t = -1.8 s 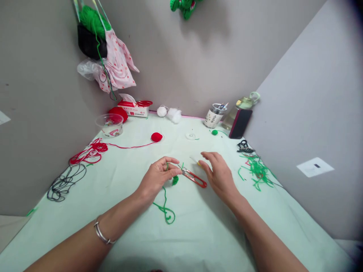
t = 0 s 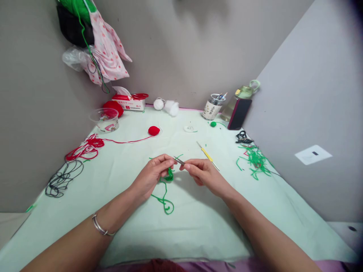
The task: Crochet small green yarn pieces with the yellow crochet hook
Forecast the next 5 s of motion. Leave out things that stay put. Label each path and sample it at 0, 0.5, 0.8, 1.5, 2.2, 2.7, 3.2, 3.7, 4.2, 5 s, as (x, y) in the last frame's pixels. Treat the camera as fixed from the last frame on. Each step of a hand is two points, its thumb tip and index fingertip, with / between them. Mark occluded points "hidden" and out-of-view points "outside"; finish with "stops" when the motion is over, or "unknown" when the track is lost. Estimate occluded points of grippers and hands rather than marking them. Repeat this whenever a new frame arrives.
red-handled thread snips: (183, 163) (188, 159) (190, 157) (194, 155) (183, 171) (185, 164) (187, 165) (185, 164) (184, 163) (189, 157)
small green crochet piece with yarn tail: (168, 175) (176, 174) (178, 170) (174, 162) (168, 161) (171, 161) (174, 162) (174, 163) (175, 164) (180, 168)
left hand: (176, 160)/(174, 166) (178, 158)/(177, 164) (179, 159)/(179, 162) (176, 161)/(175, 157) (173, 159)/(170, 155) (173, 159)/(171, 153) (174, 160)/(173, 153) (174, 159)/(174, 153) (175, 160)/(174, 155) (182, 166)/(181, 162)
right hand: (182, 164)/(181, 173) (179, 165)/(179, 167) (179, 163)/(183, 169) (193, 157)/(189, 160) (178, 175)/(173, 174) (183, 166)/(182, 166) (184, 166)/(182, 170) (184, 165)/(183, 171) (182, 166)/(181, 168) (184, 161)/(184, 166)

